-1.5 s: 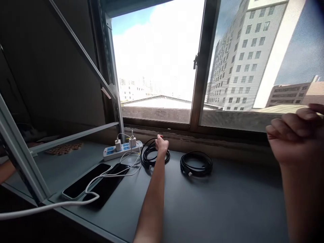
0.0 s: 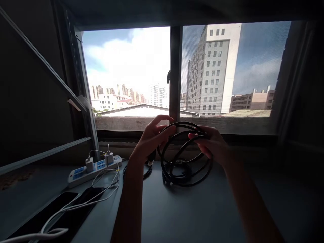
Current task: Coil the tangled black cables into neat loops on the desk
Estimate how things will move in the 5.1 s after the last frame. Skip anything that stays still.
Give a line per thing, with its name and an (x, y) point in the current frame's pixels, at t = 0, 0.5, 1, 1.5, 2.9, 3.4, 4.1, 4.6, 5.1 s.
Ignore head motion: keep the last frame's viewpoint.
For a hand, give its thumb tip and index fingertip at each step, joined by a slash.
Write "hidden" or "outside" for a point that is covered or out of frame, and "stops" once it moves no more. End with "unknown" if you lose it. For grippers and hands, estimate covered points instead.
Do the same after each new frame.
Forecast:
black HDMI cable: (186, 153) (189, 154) (179, 147) (174, 130) (185, 141) (180, 134) (179, 130) (185, 133) (189, 132)
left hand: (177, 129)/(175, 125) (164, 120)/(168, 124) (180, 127)/(180, 140) (152, 118)/(155, 124) (150, 113)/(155, 118) (144, 109)/(158, 111) (131, 106)/(145, 113) (141, 104)/(154, 110) (131, 105)/(145, 114)
right hand: (188, 138)/(189, 138) (193, 128)/(200, 142) (173, 137)/(173, 143) (214, 111)/(203, 115) (237, 107)/(217, 117) (197, 123)/(187, 122) (195, 122)/(186, 121) (190, 122)/(187, 121) (189, 130)/(189, 130)

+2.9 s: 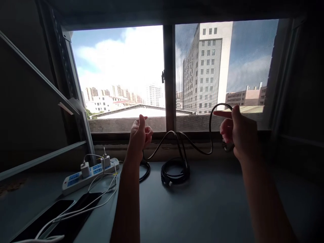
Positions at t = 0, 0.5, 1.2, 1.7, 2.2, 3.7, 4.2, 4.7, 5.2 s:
black HDMI cable: (181, 140) (176, 134) (174, 130) (180, 133) (185, 131) (183, 144) (182, 148) (189, 132) (178, 151)
left hand: (144, 114)/(150, 119) (137, 110)/(152, 112) (121, 107)/(138, 114) (132, 105)/(147, 111) (122, 107)/(137, 115) (190, 145)/(188, 118) (169, 126)/(167, 143) (172, 126)/(163, 140) (170, 132)/(164, 142)
right hand: (230, 104)/(212, 115) (192, 122)/(182, 122) (191, 121)/(182, 120) (186, 121)/(183, 120) (184, 129)/(185, 130) (194, 135)/(183, 132) (192, 133)/(183, 134) (201, 123)/(193, 122) (187, 132)/(182, 132)

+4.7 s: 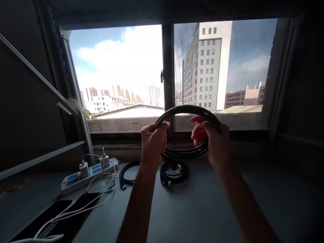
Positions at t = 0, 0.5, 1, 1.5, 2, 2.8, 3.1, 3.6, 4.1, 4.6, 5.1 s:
black HDMI cable: (187, 132) (176, 151) (174, 141) (169, 141) (164, 149) (168, 151) (166, 152) (160, 156) (172, 146) (178, 143) (178, 145)
left hand: (170, 125)/(160, 140) (168, 131)/(162, 141) (159, 125)/(152, 138) (154, 125)/(146, 138) (147, 130)/(141, 142) unknown
right hand: (198, 122)/(191, 122) (185, 132)/(180, 132) (192, 134)/(188, 118) (183, 132)/(180, 143) (168, 155)/(188, 184) (178, 141)/(177, 125) (184, 150)/(172, 123) (176, 156)/(169, 127) (193, 144)/(180, 122) (186, 136)/(188, 129) (189, 133)/(187, 124)

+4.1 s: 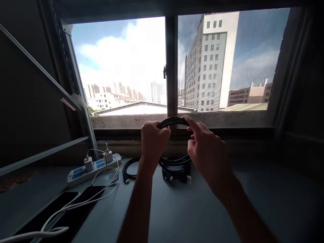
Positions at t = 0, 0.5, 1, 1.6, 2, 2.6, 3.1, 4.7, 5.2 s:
black HDMI cable: (175, 142) (180, 139) (181, 141) (179, 146) (179, 162) (180, 168) stops
left hand: (166, 129)/(163, 136) (179, 131)/(174, 141) (187, 129)/(179, 137) (172, 128)/(175, 132) unknown
right hand: (196, 140)/(183, 118) (188, 132)/(191, 125) (191, 129)/(190, 120) (186, 134)/(182, 136) (184, 159)/(186, 160) (180, 157)/(180, 151) (181, 156)/(181, 155) stops

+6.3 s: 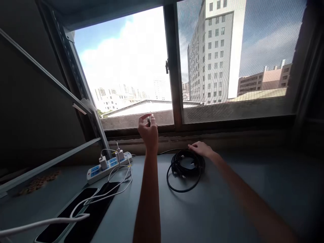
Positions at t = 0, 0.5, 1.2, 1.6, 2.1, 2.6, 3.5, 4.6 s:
thin black HDMI cable: (171, 162) (166, 127) (188, 136) (192, 142) (190, 141) (189, 137) (185, 169) (192, 153)
left hand: (152, 117)/(152, 115) (120, 111)/(120, 115) (145, 110)/(151, 105) (163, 103)/(170, 104) (183, 108)/(187, 105) (169, 108)/(172, 104) (182, 118)/(179, 103) (179, 116)/(175, 133)
right hand: (188, 146)/(190, 151) (182, 129)/(176, 129) (222, 95)/(213, 82) (194, 119)/(191, 103) (180, 136)/(174, 123) (195, 120)/(191, 111) (210, 128)/(208, 124) (195, 122)/(219, 146)

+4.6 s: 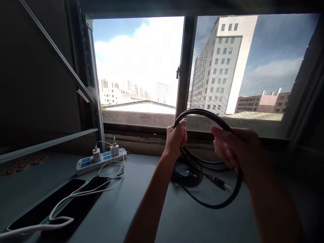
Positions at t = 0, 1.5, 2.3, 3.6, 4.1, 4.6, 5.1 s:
thin black HDMI cable: (208, 157) (226, 135) (220, 123) (195, 141) (191, 147) (194, 144) (188, 130)
left hand: (186, 120)/(181, 136) (215, 145)/(213, 154) (206, 133)/(209, 135) (188, 123)/(190, 127) (196, 129)/(187, 137) (196, 121)/(188, 130) (189, 113)/(186, 121)
right hand: (208, 128)/(228, 156) (228, 123)/(245, 148) (229, 122)/(242, 143) (204, 123)/(197, 117) (196, 128)/(194, 123) (202, 124)/(202, 120) (196, 129)/(199, 137)

